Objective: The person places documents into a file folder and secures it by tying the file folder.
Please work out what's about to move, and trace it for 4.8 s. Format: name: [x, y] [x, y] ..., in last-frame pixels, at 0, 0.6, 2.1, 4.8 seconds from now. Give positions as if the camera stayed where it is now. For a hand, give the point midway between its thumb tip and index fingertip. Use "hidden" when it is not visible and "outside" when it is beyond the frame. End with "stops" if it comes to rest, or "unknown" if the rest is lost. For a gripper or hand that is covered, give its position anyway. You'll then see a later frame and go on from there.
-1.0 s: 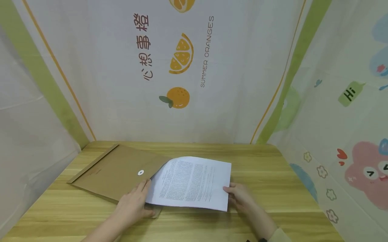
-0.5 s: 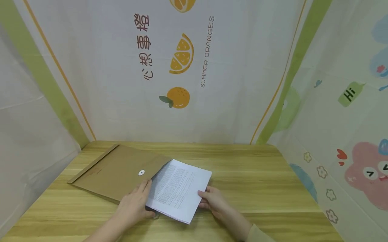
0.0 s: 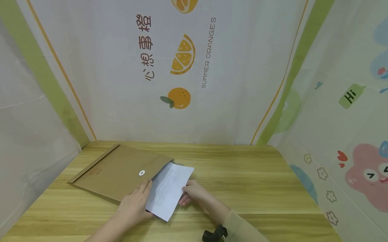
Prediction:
brown string-tie file folder: [122, 174] [125, 175] [125, 176] [131, 176]
white printed documents: [156, 186] [161, 184] [163, 184] [170, 181]
right hand: [178, 190] [164, 183] [162, 179] [172, 193]

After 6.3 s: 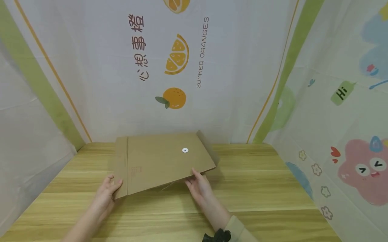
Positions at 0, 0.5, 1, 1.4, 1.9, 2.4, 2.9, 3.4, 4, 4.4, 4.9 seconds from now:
brown string-tie file folder: [161, 161] [175, 161] [185, 171] [193, 174] [199, 175] [196, 173] [196, 174] [196, 176] [197, 180] [198, 183] [200, 184]
left hand: [117, 177] [132, 181] [139, 168] [155, 162] [165, 151] [165, 136] [166, 128] [166, 129] [164, 130] [167, 139] [166, 140]
right hand: [190, 168] [203, 163] [214, 157] [218, 152] [219, 142] [218, 128] [218, 124] [220, 128] [216, 130] [212, 129] [191, 131]

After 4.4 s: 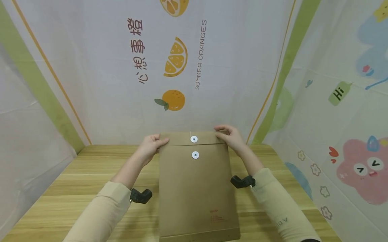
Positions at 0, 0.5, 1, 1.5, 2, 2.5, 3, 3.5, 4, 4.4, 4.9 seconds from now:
brown string-tie file folder: [197, 184] [200, 185] [199, 185] [197, 184] [196, 183] [194, 181] [187, 174] [183, 161] [185, 165] [193, 173] [199, 189]
left hand: [166, 141] [166, 142] [168, 141] [166, 140] [166, 139] [162, 136] [153, 130] [131, 135] [134, 147] [141, 162] [149, 192]
right hand: [211, 130] [190, 133] [186, 133] [187, 182] [198, 170] [215, 158] [214, 182] [231, 172] [219, 176] [228, 172] [232, 180]

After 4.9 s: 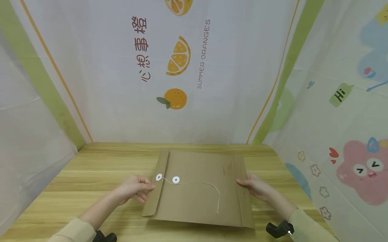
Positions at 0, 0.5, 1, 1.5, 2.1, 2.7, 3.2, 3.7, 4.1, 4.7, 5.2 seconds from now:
brown string-tie file folder: [200, 188] [215, 191] [227, 191] stops
left hand: [151, 189] [169, 196] [184, 200] [185, 200] [189, 187] unknown
right hand: [233, 179] [248, 188] [260, 186] [259, 182] [239, 180] [231, 192] [236, 193] [229, 179] [218, 171] [193, 165] [187, 170]

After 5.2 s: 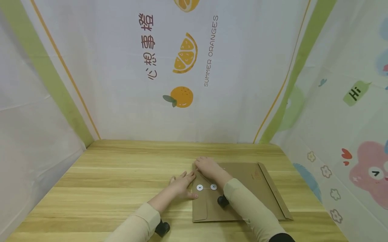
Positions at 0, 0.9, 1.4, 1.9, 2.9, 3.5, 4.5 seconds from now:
left hand: [194, 186] [193, 186] [196, 179] [197, 178] [194, 175] [192, 175] [182, 183]
right hand: [193, 169] [216, 171] [216, 172] [211, 173] [204, 175] stops

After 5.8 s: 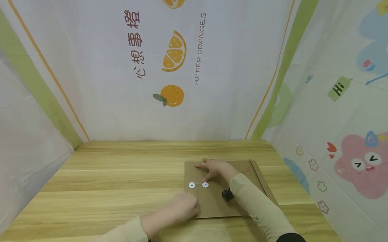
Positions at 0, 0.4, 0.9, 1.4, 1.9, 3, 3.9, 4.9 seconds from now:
left hand: [191, 212] [209, 216] [210, 216] [189, 202] [187, 183] unknown

